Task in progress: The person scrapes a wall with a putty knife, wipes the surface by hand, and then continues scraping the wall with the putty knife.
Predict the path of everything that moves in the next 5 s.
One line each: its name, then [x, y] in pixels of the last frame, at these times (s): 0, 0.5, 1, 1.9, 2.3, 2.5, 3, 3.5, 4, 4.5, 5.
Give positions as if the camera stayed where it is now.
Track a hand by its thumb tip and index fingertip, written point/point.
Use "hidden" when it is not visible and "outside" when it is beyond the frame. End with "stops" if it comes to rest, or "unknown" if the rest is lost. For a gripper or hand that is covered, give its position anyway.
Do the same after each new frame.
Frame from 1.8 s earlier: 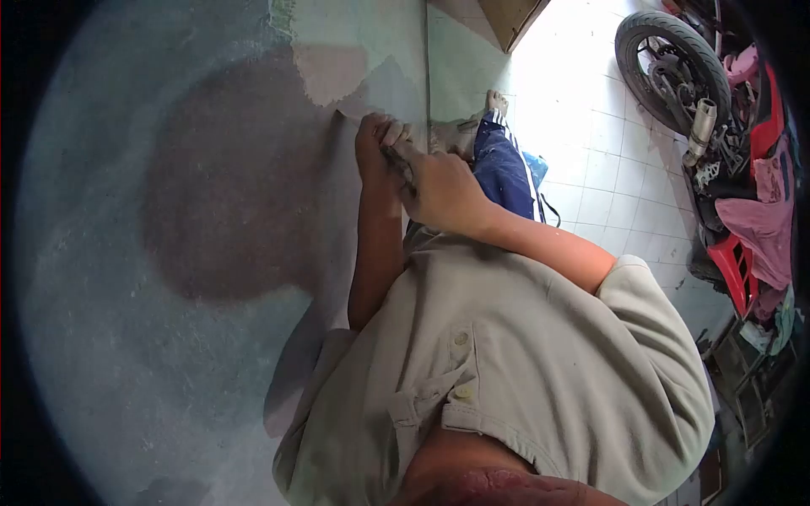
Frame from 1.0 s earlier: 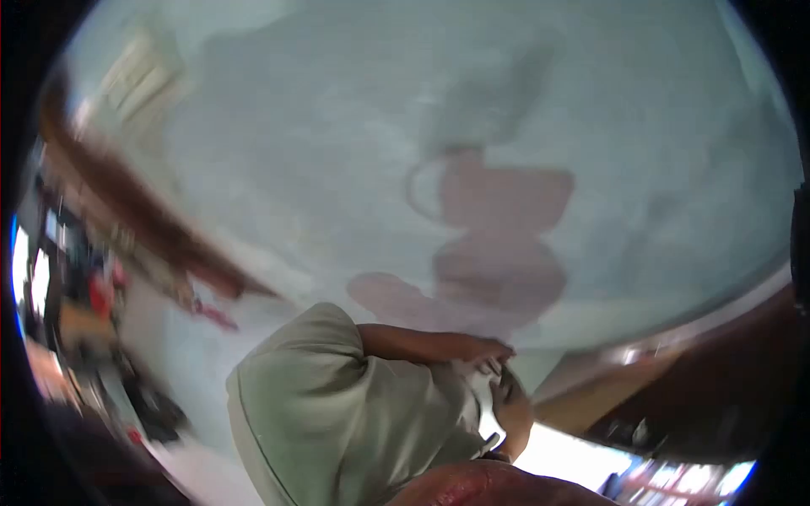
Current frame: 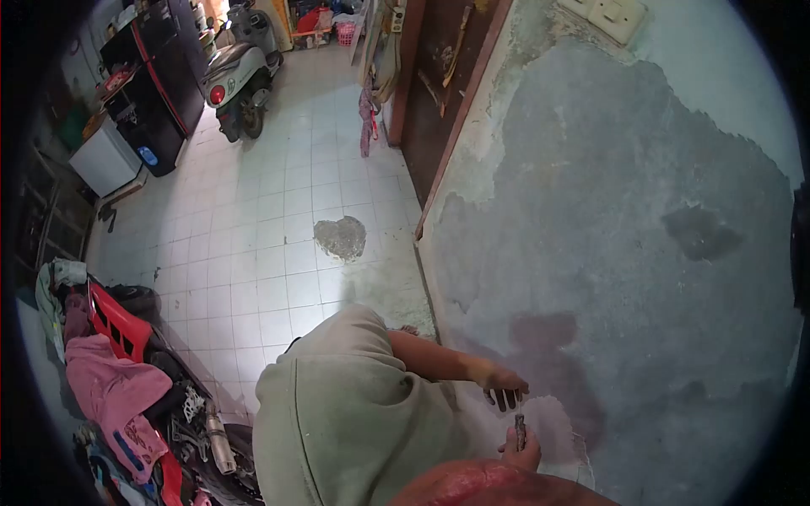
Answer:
putty knife: [520, 423] [517, 433] [505, 434] [505, 411] [514, 375] [517, 368] [520, 383] [509, 399] [511, 390] [523, 390] [522, 387]
left hand: [529, 391]/[520, 402] [523, 405]/[517, 412] [511, 398]/[507, 412] [509, 375]/[504, 388] [519, 340]/[510, 351] [521, 334]/[511, 345] [527, 352]/[516, 360] [520, 389]/[513, 394] [519, 395]/[503, 400] [530, 390]/[516, 392] [532, 392]/[516, 394]
right hand: [512, 432]/[517, 430] [509, 443]/[516, 438] [498, 443]/[504, 439] [496, 421]/[502, 418] [517, 377]/[519, 378] [524, 373]/[523, 377] [522, 374]/[518, 381] [499, 408]/[512, 411] [500, 385]/[508, 394] [514, 383]/[520, 393] [516, 382]/[524, 391]

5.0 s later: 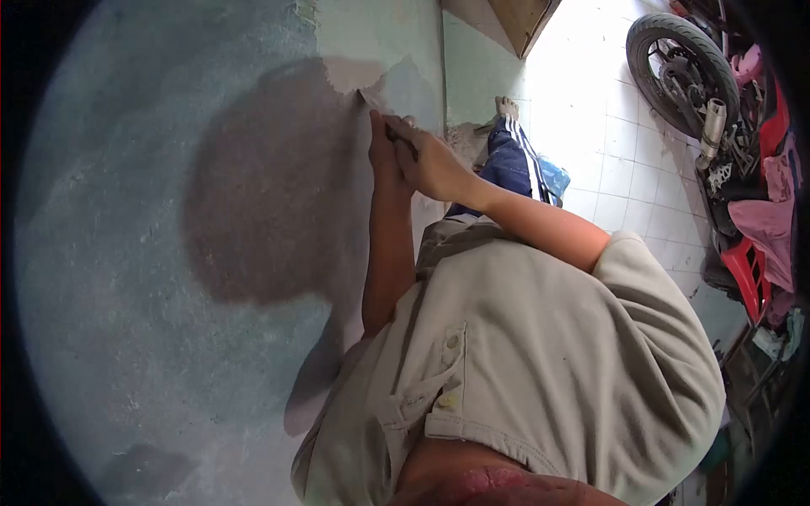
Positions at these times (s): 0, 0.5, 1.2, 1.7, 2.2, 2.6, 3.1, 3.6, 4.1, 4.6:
putty knife: [389, 129] [393, 129] [389, 136] [376, 128] [377, 120] [374, 119] [377, 124] [372, 118] [371, 109] [375, 114]
left hand: [371, 113]/[400, 117] [370, 113]/[401, 114] [364, 120]/[401, 115] [355, 113]/[389, 113] [354, 109]/[391, 112] [348, 105]/[385, 114] [349, 109]/[387, 116] [344, 103]/[379, 109] stops
right hand: [402, 148]/[388, 124] [405, 146]/[389, 120] [403, 152]/[390, 127] [395, 150]/[381, 121] [398, 143]/[380, 113] [396, 153]/[377, 120] [398, 137]/[379, 112] [395, 136]/[373, 104] [399, 140]/[377, 102] [396, 133]/[379, 103]

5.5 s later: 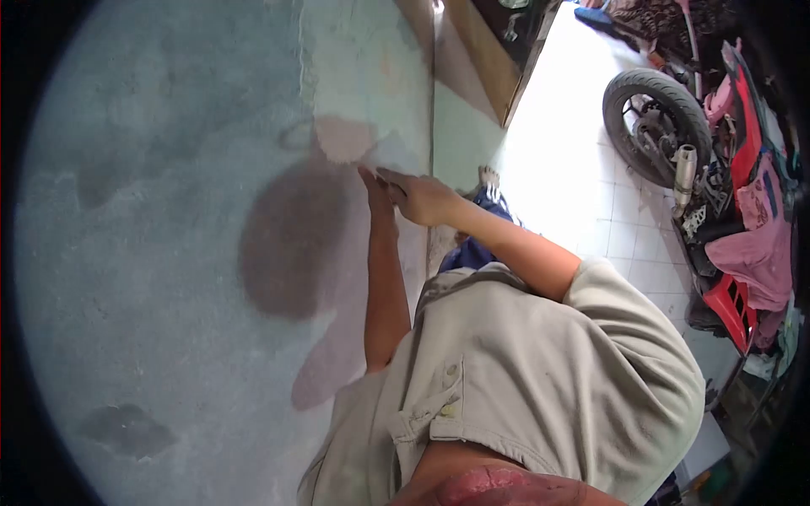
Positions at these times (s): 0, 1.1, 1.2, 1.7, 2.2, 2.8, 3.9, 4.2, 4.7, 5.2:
putty knife: [385, 185] [482, 114] [481, 100] [429, 63] [385, 88] [353, 134] [332, 117] [333, 138] [335, 129] [339, 125]
left hand: [364, 163]/[387, 169] [400, 146]/[385, 127] [343, 123]/[309, 108] [456, 177]/[436, 187] [348, 90]/[390, 79] [330, 122]/[352, 123] [331, 107]/[336, 116] [323, 112]/[332, 114] [328, 101]/[337, 112] [328, 102]/[339, 111]
right hand: [394, 185]/[383, 165] [499, 119]/[482, 104] [501, 103]/[482, 90] [460, 70]/[426, 50] [402, 85]/[378, 75] [358, 155]/[349, 111] [348, 180]/[343, 129] [341, 185]/[329, 122] [345, 168]/[331, 110] [352, 169]/[342, 122]

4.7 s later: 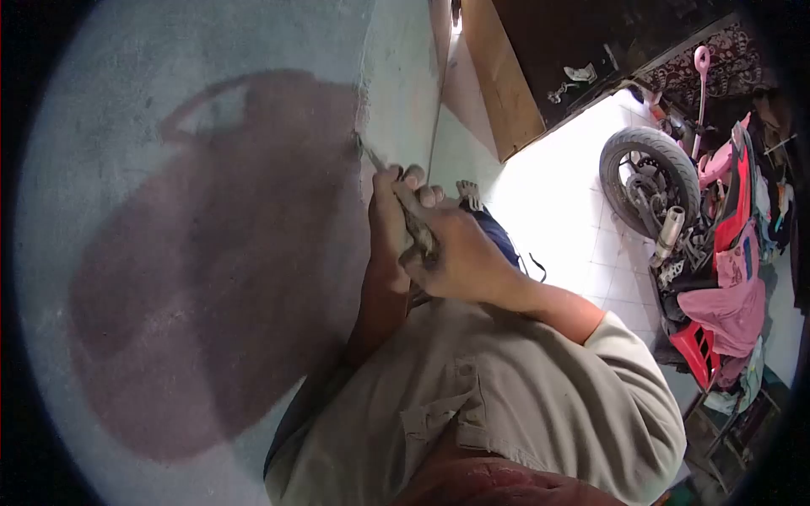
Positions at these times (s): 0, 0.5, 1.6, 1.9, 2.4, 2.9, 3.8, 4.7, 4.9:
putty knife: [402, 200] [404, 192] [407, 190] [402, 182] [407, 169] [413, 170] [413, 151] [416, 148] [418, 137]
left hand: [392, 159]/[404, 176] [390, 157]/[404, 174] [405, 154]/[408, 160] [408, 153]/[411, 161] [405, 135]/[411, 145] [408, 133]/[420, 154] [408, 110]/[416, 119] [395, 114]/[411, 135] [404, 99]/[418, 119]
right hand: [413, 251]/[403, 178] [419, 251]/[408, 189] [430, 247]/[409, 177] [428, 237]/[407, 180] [426, 223]/[409, 158] [433, 226]/[412, 161] [428, 193]/[412, 124] [436, 198]/[414, 134] [436, 199]/[415, 147]

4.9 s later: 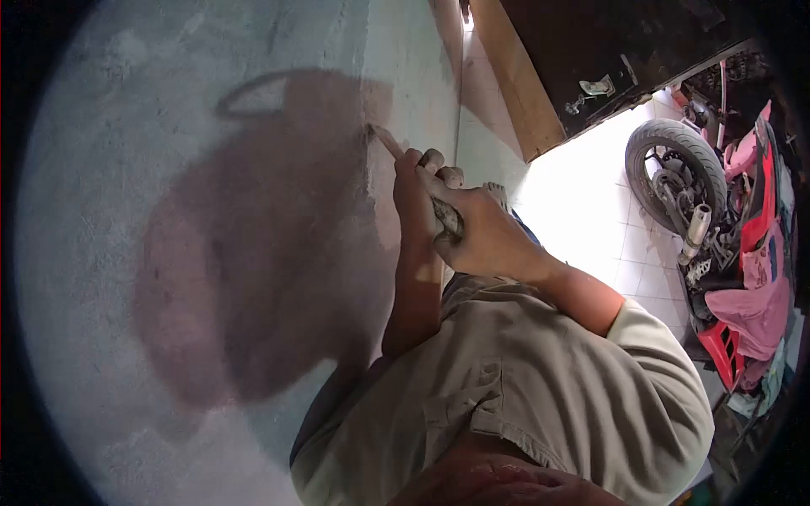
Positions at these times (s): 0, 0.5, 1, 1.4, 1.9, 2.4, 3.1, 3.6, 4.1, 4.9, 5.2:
putty knife: [425, 190] [435, 199] [432, 187] [435, 189] [428, 174] [427, 166] [457, 253] [427, 255] [417, 253] [410, 257] [410, 260]
left hand: [408, 149]/[424, 169] [415, 161]/[426, 174] [415, 148]/[429, 163] [418, 147]/[431, 166] [410, 131]/[418, 151] [407, 112]/[425, 131] [449, 224]/[460, 229] [413, 225]/[439, 231] [387, 226]/[421, 232] [384, 227]/[415, 246] [382, 228]/[412, 247]
right hand: [446, 255]/[424, 199] [456, 242]/[429, 177] [463, 227]/[431, 165] [458, 222]/[430, 157] [452, 223]/[425, 164] [441, 195]/[419, 139] [483, 296]/[464, 242] [449, 291]/[439, 249] [442, 288]/[428, 254] [430, 297]/[417, 260] [434, 289]/[415, 251]

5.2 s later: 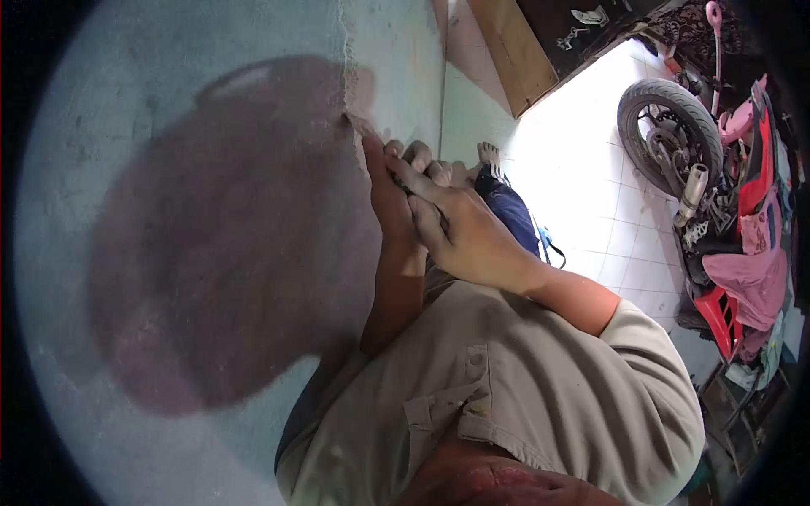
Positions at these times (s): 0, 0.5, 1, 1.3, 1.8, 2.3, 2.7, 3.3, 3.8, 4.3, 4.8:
putty knife: [394, 171] [393, 163] [402, 163] [402, 160] [401, 138] [399, 136] [400, 126] [403, 125] [402, 106] [406, 103] [402, 82]
left hand: [361, 141]/[395, 159] [361, 141]/[397, 150] [370, 131]/[406, 149] [361, 126]/[403, 135] [367, 114]/[403, 131] [362, 96]/[400, 110] [361, 92]/[401, 106] [363, 89]/[402, 101] [365, 81]/[400, 98] [365, 75]/[409, 80] [365, 56]/[405, 72]
right hand: [423, 199]/[399, 155] [424, 205]/[401, 163] [431, 187]/[407, 147] [430, 183]/[403, 142] [426, 162]/[407, 119] [426, 157]/[402, 116] [428, 149]/[404, 105] [432, 142]/[406, 109] [433, 123]/[404, 87] [435, 118]/[409, 81] [435, 98]/[408, 72]

